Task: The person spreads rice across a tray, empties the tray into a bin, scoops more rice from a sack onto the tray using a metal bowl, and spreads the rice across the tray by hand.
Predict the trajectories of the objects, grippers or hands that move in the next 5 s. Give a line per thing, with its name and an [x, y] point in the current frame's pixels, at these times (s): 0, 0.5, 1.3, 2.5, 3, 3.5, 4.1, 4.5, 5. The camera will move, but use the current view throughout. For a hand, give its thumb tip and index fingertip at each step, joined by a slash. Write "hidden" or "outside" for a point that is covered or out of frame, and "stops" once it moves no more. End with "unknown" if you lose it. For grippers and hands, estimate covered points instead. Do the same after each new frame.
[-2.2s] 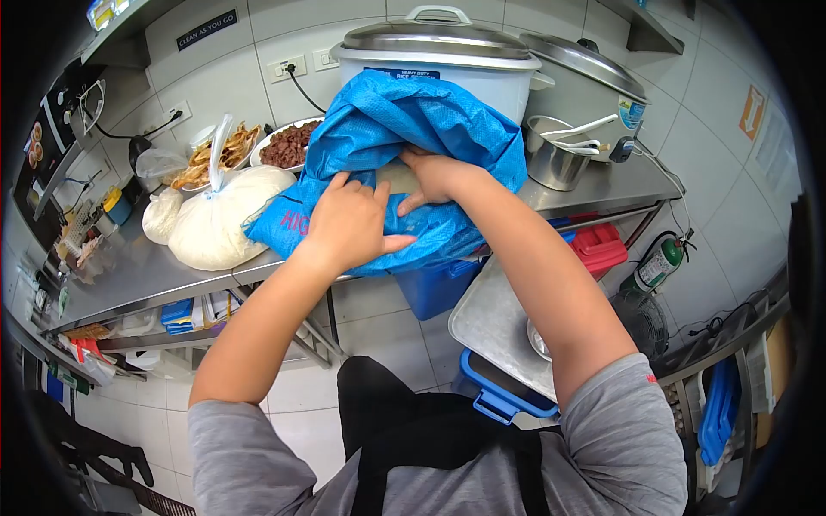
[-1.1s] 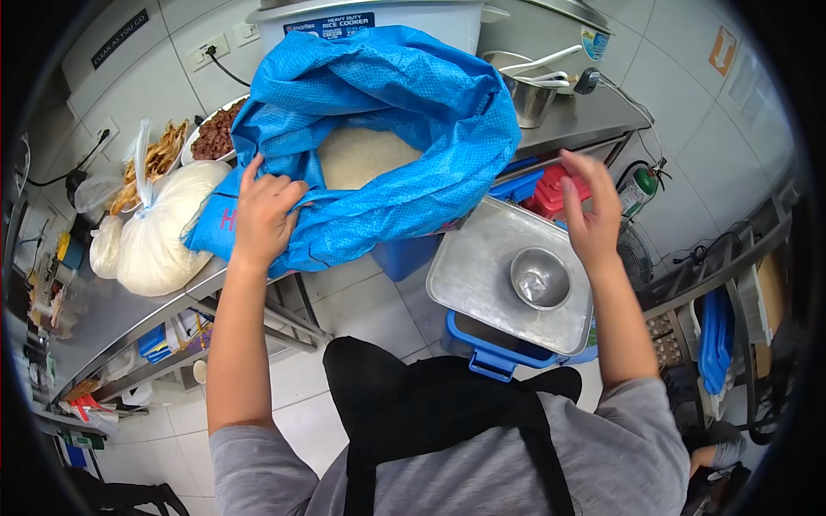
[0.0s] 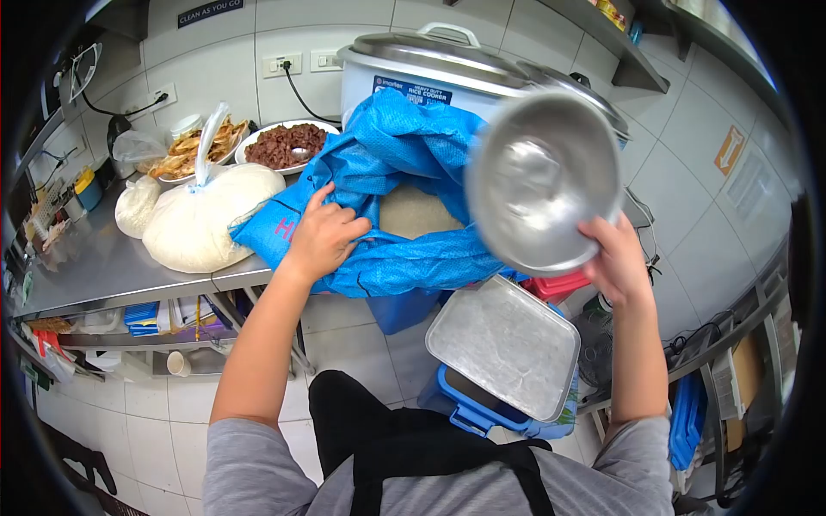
blue woven rice sack: [387, 200] [385, 197] [381, 193] [396, 241] [395, 245] [418, 231] [416, 222] [430, 223] [439, 220]
metal bowl: [545, 183] [427, 187] [419, 183] [426, 327] [419, 327] [474, 279] [472, 224] [496, 229] [511, 224]
left hand: [357, 232]/[361, 230] [357, 239]/[364, 235] [354, 224]/[355, 220] [358, 254]/[355, 262] [362, 254]/[363, 249] [380, 195]/[381, 188] [394, 208]/[396, 197] [418, 196]/[414, 191] [440, 183]/[448, 175]
right hand: [583, 219]/[574, 207] [467, 200]/[432, 171] [468, 193]/[443, 147] [445, 316]/[440, 315] [439, 322]/[433, 320] [500, 293]/[491, 286] [501, 242]/[484, 246] [528, 245]/[516, 250] [540, 246]/[525, 250]

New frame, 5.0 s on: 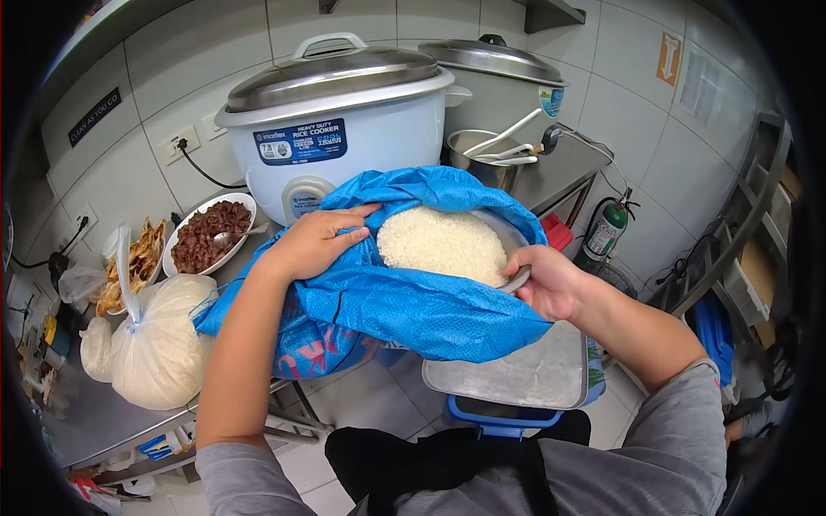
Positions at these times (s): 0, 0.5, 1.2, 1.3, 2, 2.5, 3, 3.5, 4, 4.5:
blue woven rice sack: [381, 273] [379, 277] [418, 277] [417, 281] [419, 280] [398, 272] [342, 262] [250, 281] [218, 262] [210, 262]
metal bowl: [465, 250] [543, 255] [566, 332] [552, 335] [557, 331] [561, 339] [561, 339] hidden hidden hidden
left hand: [365, 233]/[374, 216] [385, 246]/[385, 236] [381, 239]/[371, 234] [381, 239]/[370, 234] [379, 238]/[383, 221] [382, 246]/[378, 236] [248, 222]/[254, 220] [175, 239]/[178, 242] [163, 247]/[160, 237] [172, 241]/[159, 222]
right hand: [508, 265]/[490, 275] [583, 276]/[576, 283] [576, 345]/[575, 337] [567, 349]/[573, 335] [574, 349]/[586, 323] [512, 315]/[533, 265] [415, 332]/[400, 285] [282, 340]/[268, 301] [241, 284]/[226, 250] [242, 324]/[222, 287]

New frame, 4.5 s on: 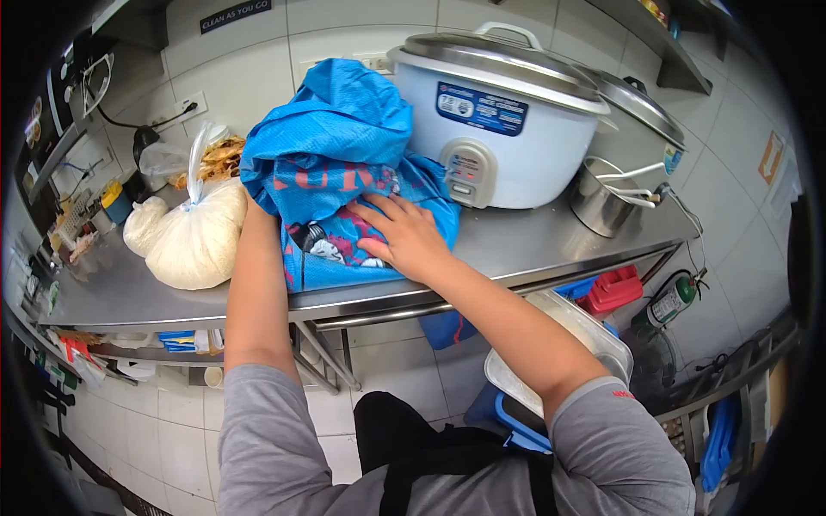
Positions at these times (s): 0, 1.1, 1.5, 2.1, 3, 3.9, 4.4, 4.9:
blue woven rice sack: [342, 181] [371, 195] stops
metal bowl: hidden [602, 381] [623, 377] [598, 246] [570, 233] stops
rectangular metal tray: [549, 359] [555, 368] [551, 380] [558, 384] [558, 386] stops
left hand: [297, 150]/[288, 128] [520, 409]/[528, 408] [510, 422]/[522, 423] [504, 412]/[516, 394] [521, 404]/[527, 375] [493, 375]/[489, 348] [502, 378]/[495, 352] [480, 370]/[474, 361]
right hand: [361, 249]/[355, 207] [607, 396]/[596, 397] [625, 402]/[644, 381] [612, 275]/[593, 275] [576, 391]/[585, 373] [608, 404]/[609, 394] [578, 406]/[591, 391] [613, 410]/[624, 396]

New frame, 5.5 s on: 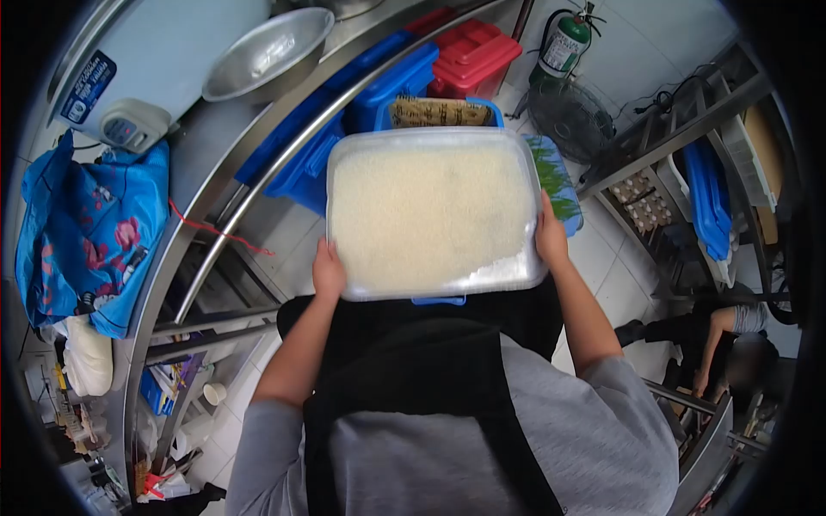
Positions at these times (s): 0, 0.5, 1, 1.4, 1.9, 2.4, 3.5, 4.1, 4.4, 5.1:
left hand: [332, 242]/[331, 237] [329, 228]/[329, 224] [328, 238]/[327, 231] [329, 229]/[327, 221] [312, 213]/[311, 191] [186, 134]/[182, 123] [197, 137]/[188, 126] stops
right hand: [540, 214]/[544, 190] [538, 201]/[543, 177] [538, 220]/[544, 195] [538, 210]/[542, 186] [474, 218]/[478, 190] [476, 235]/[474, 205] [472, 230]/[460, 203] [480, 225]/[479, 197] [474, 232]/[465, 217] [473, 237]/[465, 222]

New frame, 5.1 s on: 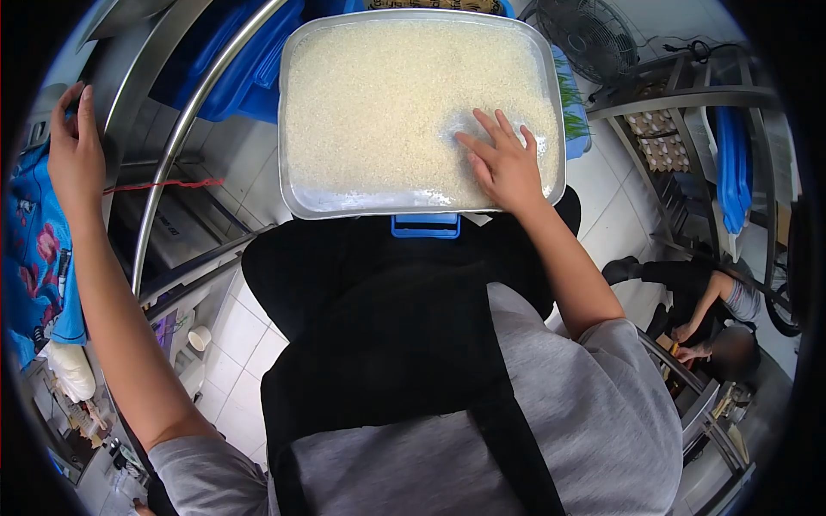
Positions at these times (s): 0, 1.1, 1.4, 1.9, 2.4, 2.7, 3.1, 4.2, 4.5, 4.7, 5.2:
left hand: [88, 96]/[80, 89] [85, 100]/[70, 96] [79, 101]/[65, 97] [85, 97]/[73, 93] [89, 92]/[80, 89] [91, 90]/[82, 90] [91, 90]/[82, 90] [89, 90]/[81, 90] [86, 98]/[77, 92] [223, 158]/[220, 134] [391, 225]/[396, 219]
right hand: [473, 158]/[463, 137] [454, 117]/[455, 111] outside [460, 67]/[474, 34] [481, 74]/[489, 42] [452, 102]/[454, 68] [451, 90]/[453, 57] unknown

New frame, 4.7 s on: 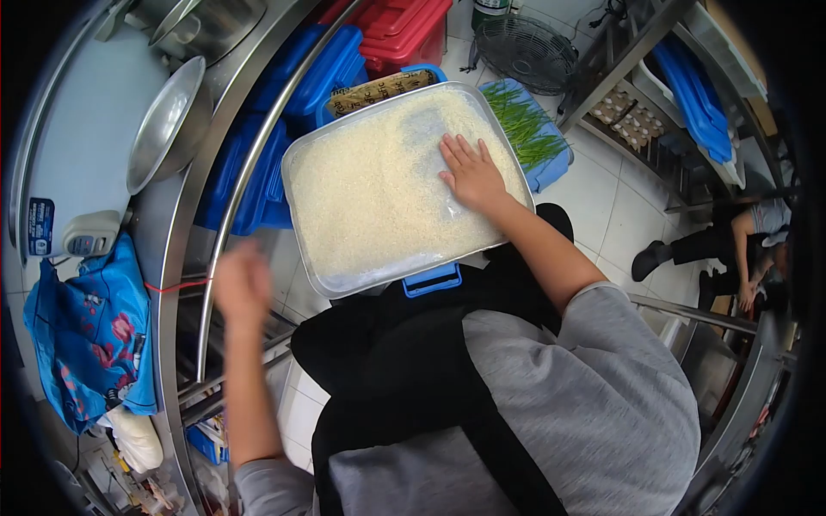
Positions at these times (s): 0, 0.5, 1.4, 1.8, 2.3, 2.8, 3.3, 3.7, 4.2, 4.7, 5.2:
left hand: [257, 261]/[251, 245] [399, 288]/[401, 281] [398, 294]/[397, 281] [398, 294]/[398, 281] [406, 292]/[409, 249] [396, 294]/[405, 258] [396, 295]/[405, 257] [396, 295]/[406, 256] [397, 295]/[405, 257] [397, 295]/[406, 256] [393, 295]/[396, 266]
right hand: [442, 173]/[444, 142] [452, 187]/[450, 154] [407, 198]/[403, 168] [395, 225]/[385, 197] [392, 184]/[384, 158] [391, 151]/[390, 124] [408, 145]/[409, 117] unknown

